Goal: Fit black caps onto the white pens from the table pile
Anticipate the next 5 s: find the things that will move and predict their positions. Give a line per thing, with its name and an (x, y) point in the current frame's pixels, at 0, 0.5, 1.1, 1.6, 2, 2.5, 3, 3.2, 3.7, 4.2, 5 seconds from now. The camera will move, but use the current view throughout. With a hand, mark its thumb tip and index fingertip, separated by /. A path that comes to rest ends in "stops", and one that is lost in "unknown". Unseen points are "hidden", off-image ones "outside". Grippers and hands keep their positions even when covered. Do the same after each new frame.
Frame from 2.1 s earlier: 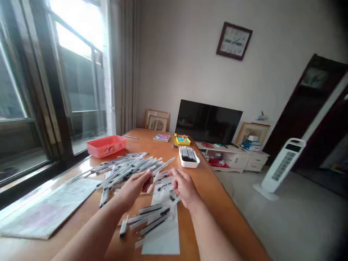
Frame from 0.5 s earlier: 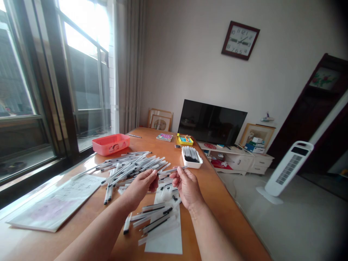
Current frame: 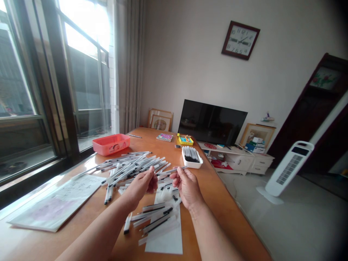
white pen: (172, 170) (172, 171) (173, 171) (176, 173) (192, 169) (174, 178) hidden hidden hidden hidden hidden
white pen: hidden hidden hidden hidden hidden hidden hidden (164, 173) (168, 171) (169, 172) (172, 176)
left hand: (158, 169)/(156, 182) (159, 171)/(158, 182) (160, 172)/(157, 184) (153, 180)/(150, 183) (149, 180)/(153, 179) (155, 187)/(159, 187) (150, 179)/(153, 179) (150, 180)/(151, 183) (157, 173)/(158, 175) (163, 174)/(161, 173) (161, 178)/(160, 183)
right hand: (180, 167)/(175, 170) (180, 167)/(176, 170) (181, 167)/(177, 171) (185, 166)/(184, 175) (197, 164)/(194, 174) (180, 176)/(179, 181) (182, 174)/(181, 178) (185, 174)/(182, 178) (186, 172)/(183, 177) (188, 171)/(185, 175) (186, 168)/(182, 177)

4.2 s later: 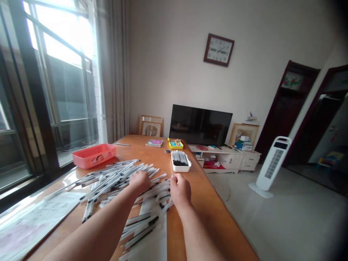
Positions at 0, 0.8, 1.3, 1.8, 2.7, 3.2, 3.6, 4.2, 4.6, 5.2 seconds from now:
white pen: (156, 179) (157, 184) (156, 185) (157, 185) (131, 177) (136, 179) (138, 183) stops
left hand: (151, 182)/(149, 181) (146, 187)/(146, 192) (154, 189)/(150, 198) (155, 187)/(152, 201) (133, 178)/(136, 174) (139, 177)/(139, 175) (138, 176)/(137, 179) (139, 177)/(138, 177) (139, 177)/(137, 178) (137, 174)/(133, 183)
right hand: (174, 176)/(171, 181) (171, 174)/(169, 183) (163, 173)/(161, 182) (171, 170)/(168, 177) (147, 194)/(143, 190) (144, 189)/(145, 198) (147, 186)/(147, 194) (148, 187)/(150, 192) stops

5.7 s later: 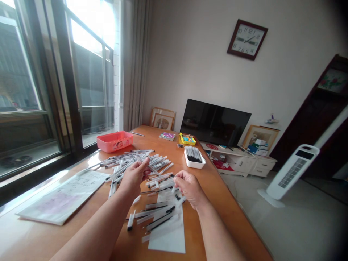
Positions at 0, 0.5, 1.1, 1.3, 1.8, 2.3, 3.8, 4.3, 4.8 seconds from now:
white pen: hidden hidden hidden hidden (162, 169) (161, 173) (180, 174) (173, 171) (156, 166)
left hand: (151, 159)/(146, 167) (152, 158)/(153, 161) (162, 175)/(161, 171) (167, 181)/(165, 174) (161, 176)/(157, 182) (151, 177)/(152, 181) (175, 179)/(172, 185) (171, 172)/(171, 184) (159, 165)/(160, 167)
right hand: (175, 178)/(176, 182) (175, 180)/(173, 180) (177, 179)/(174, 181) (176, 180)/(174, 181) (177, 179)/(174, 181) (177, 179)/(174, 183) (191, 164)/(187, 170) (197, 166)/(193, 169) (170, 179)/(166, 184)

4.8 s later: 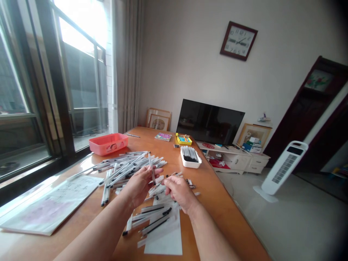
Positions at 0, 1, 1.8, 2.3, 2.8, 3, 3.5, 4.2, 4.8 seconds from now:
left hand: (154, 167)/(155, 168) (157, 167)/(154, 172) (154, 165)/(153, 166) (152, 162)/(146, 170) (152, 163)/(146, 171) (134, 155)/(133, 162) (144, 168)/(143, 168) (142, 182)/(145, 180) (136, 181)/(138, 181)
right hand: (165, 180)/(162, 185) (163, 180)/(163, 185) (166, 179)/(167, 184) (166, 180)/(167, 183) (163, 183)/(162, 186) (169, 182)/(168, 187) (175, 180)/(173, 179) stops

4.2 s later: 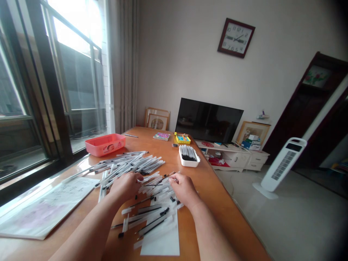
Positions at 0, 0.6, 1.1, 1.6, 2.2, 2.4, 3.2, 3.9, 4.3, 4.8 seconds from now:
white pen: hidden hidden (161, 178) (166, 176) (167, 178) (168, 178) (168, 178) (168, 178) (169, 178) (171, 178)
left hand: (139, 183)/(142, 181) (133, 181)/(135, 181) (156, 181)/(157, 181) (163, 178)/(163, 182) (167, 180)/(164, 186) (168, 181)/(165, 187) (170, 178)/(169, 191) (170, 180)/(164, 189) (171, 179)/(166, 188) (162, 172)/(164, 183)
right hand: (171, 180)/(169, 181) (171, 180)/(168, 181) (171, 170)/(169, 181) (175, 168)/(173, 178) (176, 167)/(174, 178) (176, 167)/(173, 177) (175, 167)/(173, 177) (173, 168)/(173, 180) (175, 168)/(171, 176) (184, 164)/(181, 172)

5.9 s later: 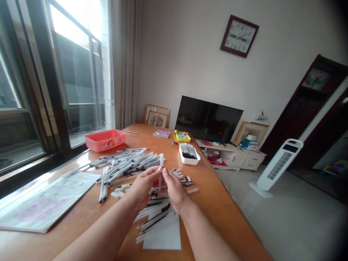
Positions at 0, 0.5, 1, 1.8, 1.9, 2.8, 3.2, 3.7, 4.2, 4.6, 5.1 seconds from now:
white pen: (161, 170) (156, 170) (153, 168) (153, 169) (152, 170) (155, 168) (150, 176) hidden hidden hidden hidden
white pen: hidden hidden hidden hidden hidden hidden hidden hidden hidden (150, 173) (165, 174)
left hand: (165, 168)/(166, 169) (154, 160)/(158, 156) (151, 160)/(153, 159) (150, 158)/(150, 160) (149, 159)/(149, 162) (150, 158)/(152, 156) (131, 149)/(132, 154) (145, 164)/(145, 162) (139, 174)/(142, 175) (141, 177)/(142, 176) (157, 177)/(160, 177)
right hand: (166, 168)/(158, 176) (161, 171)/(154, 183) (156, 172)/(156, 184) (155, 173)/(154, 185) (155, 175)/(154, 185) (161, 169)/(156, 183) (153, 181)/(154, 189) (164, 183)/(160, 178) (171, 181)/(166, 174) (169, 179)/(166, 177) (178, 165)/(173, 172)

